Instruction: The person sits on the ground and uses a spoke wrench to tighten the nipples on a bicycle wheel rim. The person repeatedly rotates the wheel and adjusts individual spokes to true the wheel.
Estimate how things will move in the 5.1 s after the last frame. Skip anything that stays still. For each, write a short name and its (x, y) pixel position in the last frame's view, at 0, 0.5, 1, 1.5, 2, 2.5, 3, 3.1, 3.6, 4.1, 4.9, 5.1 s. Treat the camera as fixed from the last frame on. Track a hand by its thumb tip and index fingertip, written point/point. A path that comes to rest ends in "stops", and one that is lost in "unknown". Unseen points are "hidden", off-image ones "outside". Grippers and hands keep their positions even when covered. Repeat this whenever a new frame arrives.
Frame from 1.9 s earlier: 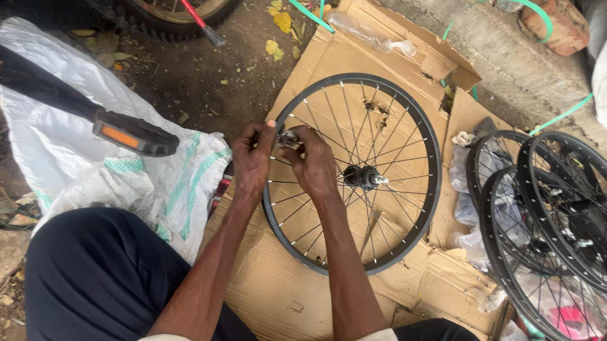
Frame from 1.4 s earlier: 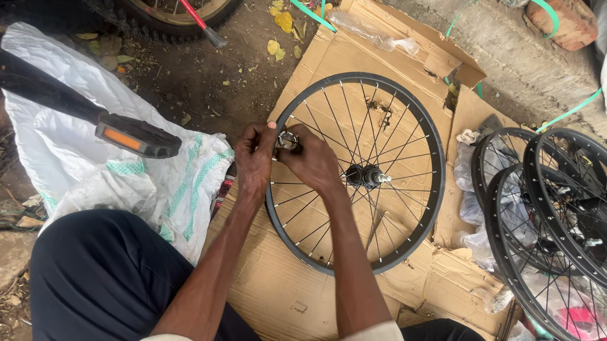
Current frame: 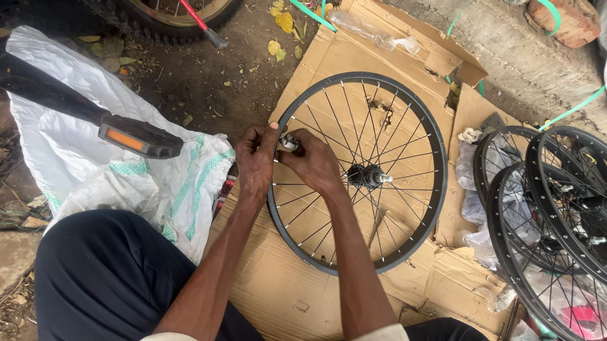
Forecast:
round silver spoke wrench: (288, 143) (287, 143) (289, 144) (291, 143) (291, 141) (291, 143) (290, 143) (291, 141) (289, 143) (301, 149) (293, 138) (292, 135)
left hand: (274, 124)/(277, 142) (271, 122)/(271, 146) (273, 123)/(272, 147) (273, 123)/(273, 146) (275, 122)/(275, 146) (274, 123)/(272, 147) (274, 124)/(272, 149) (275, 124)/(271, 149) (275, 124)/(272, 148) (277, 123)/(284, 123) (276, 122)/(276, 143) (277, 122)/(275, 144)
right hand: (279, 154)/(290, 143) (284, 150)/(289, 140) (279, 151)/(288, 143) (283, 151)/(292, 143) (285, 154)/(294, 145) (283, 153)/(290, 140) (281, 152)/(290, 142) (283, 152)/(293, 143) (282, 152)/(291, 141) (293, 156)/(304, 139) (285, 148)/(298, 136) (287, 140)/(301, 136)

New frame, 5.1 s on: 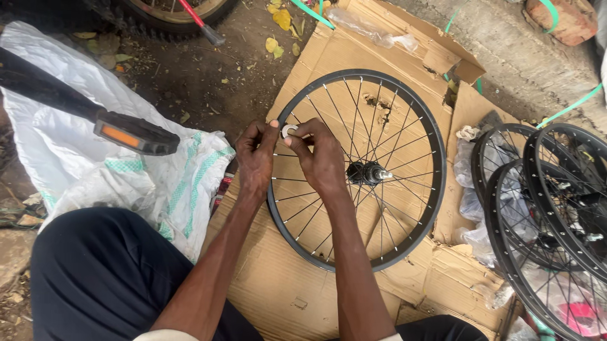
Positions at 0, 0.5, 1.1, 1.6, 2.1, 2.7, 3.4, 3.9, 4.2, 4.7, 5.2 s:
round silver spoke wrench: (290, 133) (290, 133) (291, 133) (295, 154) (284, 157) (286, 158) (287, 180) (306, 137) (295, 130) stops
left hand: (274, 120)/(273, 142) (276, 120)/(274, 141) (277, 117)/(271, 141) (276, 119)/(275, 142) (275, 120)/(273, 142) (274, 125)/(271, 147) (271, 117)/(272, 140) (274, 119)/(282, 122) stops
right hand: (285, 137)/(299, 134) (284, 136)/(298, 132) (283, 147)/(293, 141) (292, 167)/(295, 149) (279, 164)/(287, 157) (280, 166)/(283, 149) (281, 192)/(291, 181) (299, 141)/(310, 126) (292, 139)/(304, 137) (287, 139)/(298, 130) (285, 138)/(301, 131)

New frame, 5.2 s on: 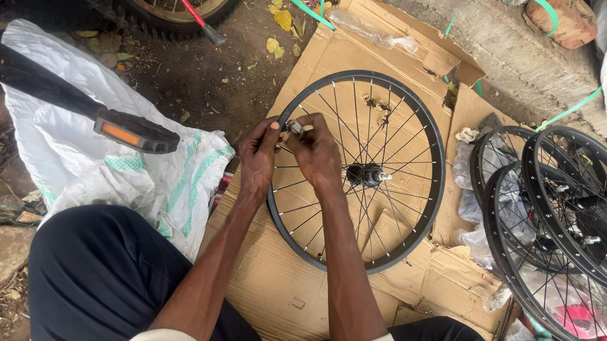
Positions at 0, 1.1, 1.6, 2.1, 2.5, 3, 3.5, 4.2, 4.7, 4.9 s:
round silver spoke wrench: (295, 127) (302, 133) (291, 135) (289, 135) (290, 135) (288, 135) (312, 135) (290, 135) stops
left hand: (276, 124)/(285, 124) (274, 121)/(282, 135) (275, 123)/(278, 138) (273, 125)/(278, 137) (275, 124)/(276, 140) (274, 124)/(277, 138) (276, 122)/(283, 122) (273, 123)/(276, 133) stops
right hand: (285, 138)/(300, 131) (296, 140)/(306, 126) (290, 138)/(294, 131) (286, 140)/(292, 133) (284, 140)/(294, 134) (284, 145)/(294, 143) (310, 142)/(316, 126) (289, 143)/(303, 131) (289, 142)/(302, 132) (284, 149)/(297, 135)

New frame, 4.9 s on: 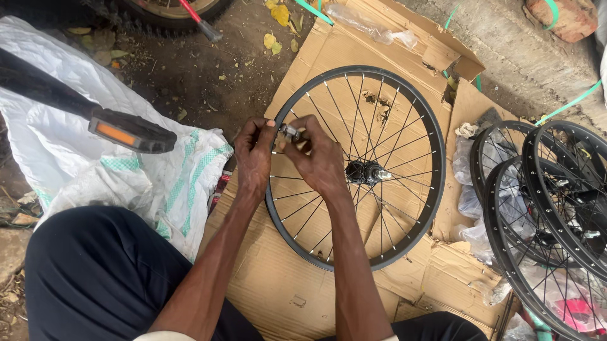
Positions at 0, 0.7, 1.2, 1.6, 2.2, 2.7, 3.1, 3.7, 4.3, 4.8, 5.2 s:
round silver spoke wrench: (289, 132) (285, 140) (293, 137) (292, 131) (291, 131) (287, 133) (302, 141) (290, 134) stops
left hand: (271, 123)/(275, 132) (271, 126)/(275, 133) (274, 123)/(281, 122) (275, 124)/(281, 131) (275, 121)/(279, 130) (274, 124)/(276, 133) (275, 121)/(282, 121) (273, 120)/(278, 129) stops
right hand: (283, 147)/(296, 132) (280, 152)/(289, 148) (294, 135)/(300, 134) (286, 134)/(299, 131) (280, 138)/(295, 130) (286, 139)/(294, 142) (294, 149)/(307, 130) (283, 142)/(297, 134) (285, 136)/(299, 131) (284, 137)/(294, 137) (285, 139)/(294, 136)

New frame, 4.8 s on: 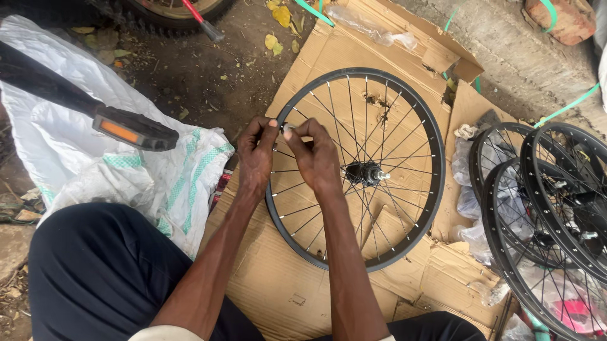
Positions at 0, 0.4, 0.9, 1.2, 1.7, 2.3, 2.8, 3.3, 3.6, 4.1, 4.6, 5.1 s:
round silver spoke wrench: (289, 131) (290, 134) (289, 148) (305, 133) (292, 129) (293, 131) (295, 131) (290, 145) (283, 151) (310, 138) (295, 133) (293, 134)
left hand: (273, 121)/(279, 133) (275, 121)/(278, 133) (274, 122)/(279, 115) (275, 120)/(283, 126) (274, 122)/(280, 128) (276, 126)/(282, 131) (279, 127)/(283, 129) (283, 125)/(286, 112) (280, 123)/(285, 129) (282, 120)/(288, 129) (279, 124)/(282, 132) (279, 123)/(281, 133)
right hand: (285, 136)/(295, 136) (285, 139)/(294, 136) (284, 156)/(294, 146) (298, 140)/(307, 121) (282, 136)/(289, 127) (292, 135)/(299, 132) (287, 143)/(298, 135) (287, 157)/(296, 140) (286, 165)/(290, 144) (306, 149)/(319, 127) (296, 137)/(306, 135) (291, 144)/(302, 136)

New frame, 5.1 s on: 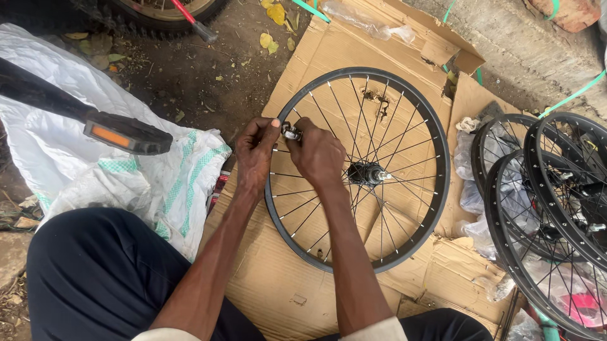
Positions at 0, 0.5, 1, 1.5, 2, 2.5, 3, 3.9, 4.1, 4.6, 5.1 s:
round silver spoke wrench: (291, 133) (289, 136) (288, 136) (288, 135) (290, 139) (307, 137) (288, 135) (289, 138) (288, 136) (289, 138) (290, 144)
left hand: (277, 122)/(279, 132) (273, 118)/(274, 137) (273, 119)/(266, 145) (274, 121)/(267, 147) (276, 122)/(269, 146) (278, 118)/(285, 128) (276, 120)/(274, 141) (277, 122)/(276, 138) (275, 122)/(275, 139) (275, 124)/(277, 139) (280, 124)/(284, 121)
right hand: (289, 143)/(300, 134) (282, 148)/(294, 135) (282, 146)/(296, 136) (284, 144)/(295, 138) (281, 152)/(295, 139) (297, 147)/(306, 131) (280, 138)/(294, 137) (283, 148)/(292, 138) (286, 143)/(298, 138) (286, 148)/(295, 140) (287, 155)/(296, 143)

